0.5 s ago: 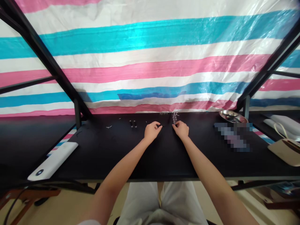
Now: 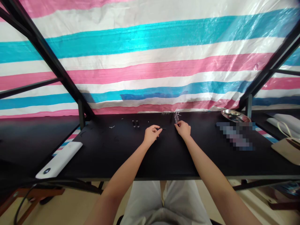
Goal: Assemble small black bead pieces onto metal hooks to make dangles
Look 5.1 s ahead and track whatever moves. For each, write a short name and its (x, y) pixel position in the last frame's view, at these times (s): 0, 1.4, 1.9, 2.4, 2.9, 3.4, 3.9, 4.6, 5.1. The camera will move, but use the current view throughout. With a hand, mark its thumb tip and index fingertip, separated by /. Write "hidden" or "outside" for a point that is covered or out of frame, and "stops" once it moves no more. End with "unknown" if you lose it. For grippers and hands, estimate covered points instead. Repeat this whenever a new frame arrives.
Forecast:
small black bead piece: (160, 128) (161, 127) (162, 127) (163, 126) (163, 127) (163, 127) (161, 129) (141, 125) (141, 125)
small metal hook: (176, 124) (167, 127) (166, 127) (167, 127) (166, 127) (166, 127) (163, 128) hidden hidden
left hand: (162, 129)/(160, 129) (162, 128)/(160, 127) (162, 128)/(160, 127) (161, 128)/(161, 127) (161, 128)/(160, 128) (161, 129)/(160, 129) (163, 130)/(162, 130) (143, 126)/(142, 126) (143, 126)/(141, 126)
right hand: (176, 124)/(177, 125) (171, 129)/(171, 130) (170, 129)/(170, 129) (169, 128)/(168, 127) (168, 128)/(167, 125) (168, 128)/(167, 126) (164, 131)/(163, 128) (163, 134)/(161, 133) (164, 134)/(161, 134)

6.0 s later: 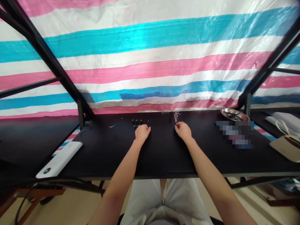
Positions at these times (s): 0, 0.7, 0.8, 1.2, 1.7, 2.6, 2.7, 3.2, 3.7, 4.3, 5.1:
small black bead piece: (170, 118) (171, 116) (172, 116) (168, 121) (156, 127) (160, 127) (161, 128) (160, 127) (158, 126) (145, 125) (145, 124)
small metal hook: hidden hidden hidden (176, 120) (168, 123) (165, 127) (165, 128) (163, 127) (159, 126) hidden hidden
left hand: (150, 128)/(148, 131) (170, 124)/(171, 114) (170, 123)/(173, 115) (168, 123)/(168, 122) (159, 127)/(157, 127) (161, 128)/(160, 127) (162, 130)/(161, 128) (161, 129)/(158, 123) (161, 127)/(160, 129) (147, 127)/(146, 127) (147, 126)/(145, 127)
right hand: (176, 126)/(176, 126) (175, 121)/(177, 121) (175, 121)/(177, 121) (176, 121)/(177, 121) (171, 126)/(171, 126) (168, 128)/(168, 127) (167, 128)/(167, 128) (163, 129)/(163, 128) (162, 129)/(161, 128) stops

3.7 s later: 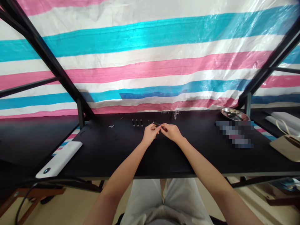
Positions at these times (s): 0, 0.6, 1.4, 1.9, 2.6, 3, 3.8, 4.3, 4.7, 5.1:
small black bead piece: (158, 126) (145, 124) stops
small black bead piece: hidden hidden hidden (171, 118) (171, 118) (171, 117) (158, 127) (157, 130) (159, 127) (159, 127)
left hand: (161, 126)/(160, 128) (147, 126)/(146, 127) (147, 126)/(145, 126) (149, 126)/(147, 129) (163, 134)/(161, 135) (164, 134)/(163, 137) (158, 130)/(159, 129) (159, 130)/(161, 128) (161, 129)/(160, 127) (161, 128)/(159, 126)
right hand: (162, 128)/(161, 128) (162, 129)/(158, 126) (162, 129)/(158, 128) (177, 117)/(177, 115) (175, 115)/(174, 113) (171, 118)/(171, 115) (160, 128)/(160, 129) (160, 130)/(159, 130) (164, 125)/(161, 124) (164, 125)/(161, 124)

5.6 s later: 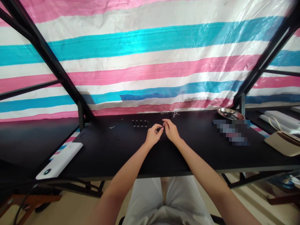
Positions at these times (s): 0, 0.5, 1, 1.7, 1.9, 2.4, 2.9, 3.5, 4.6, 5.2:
left hand: (163, 129)/(162, 128) (164, 132)/(163, 128) (162, 128)/(162, 129) (161, 128)/(162, 128) (161, 127)/(161, 127) (161, 127)/(161, 126) (160, 127)/(161, 125) (160, 127)/(161, 127) (156, 128)/(158, 129) (151, 123)/(152, 124)
right hand: (166, 124)/(162, 121) (165, 123)/(162, 121) (167, 122)/(165, 119) (166, 122)/(164, 120) (168, 121)/(164, 120) (169, 121)/(165, 119) (162, 130)/(159, 125) (162, 129)/(160, 127) (160, 131)/(158, 131) (157, 127)/(158, 129)

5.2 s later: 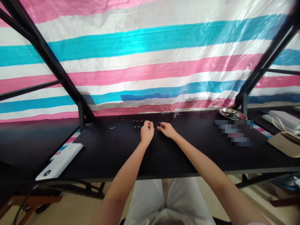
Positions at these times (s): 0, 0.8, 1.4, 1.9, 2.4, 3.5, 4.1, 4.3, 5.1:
small black bead piece: (159, 125) (151, 123) stops
small black bead piece: hidden (171, 116) (171, 116) (172, 116) (165, 121) (163, 125) (163, 126) stops
left hand: (152, 124)/(153, 125) (156, 132)/(156, 134) (159, 132)/(158, 136) (160, 132)/(159, 136) (161, 131)/(160, 125) (163, 127)/(162, 126) (163, 128)/(161, 127) (164, 128)/(162, 127) (164, 128)/(163, 129)
right hand: (158, 128)/(158, 129) (153, 127)/(152, 127) (174, 113)/(177, 111) (174, 113)/(173, 112) (166, 121)/(168, 120) (166, 123)/(163, 121) stops

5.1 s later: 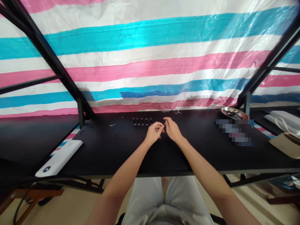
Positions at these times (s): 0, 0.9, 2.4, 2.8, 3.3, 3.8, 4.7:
small black bead piece: (164, 126) (164, 129) (166, 130) (159, 122) (156, 121) stops
left hand: (164, 127)/(163, 128) (165, 129)/(165, 128) (167, 131)/(166, 129) (157, 128)/(155, 131) (159, 129)/(157, 133) (163, 132)/(162, 135) (165, 133)/(163, 136)
right hand: (166, 122)/(163, 119) (167, 121)/(164, 121) (165, 134)/(166, 135) (158, 125)/(159, 126) (156, 126)/(158, 125) (189, 115)/(193, 110) (190, 120)/(189, 114)

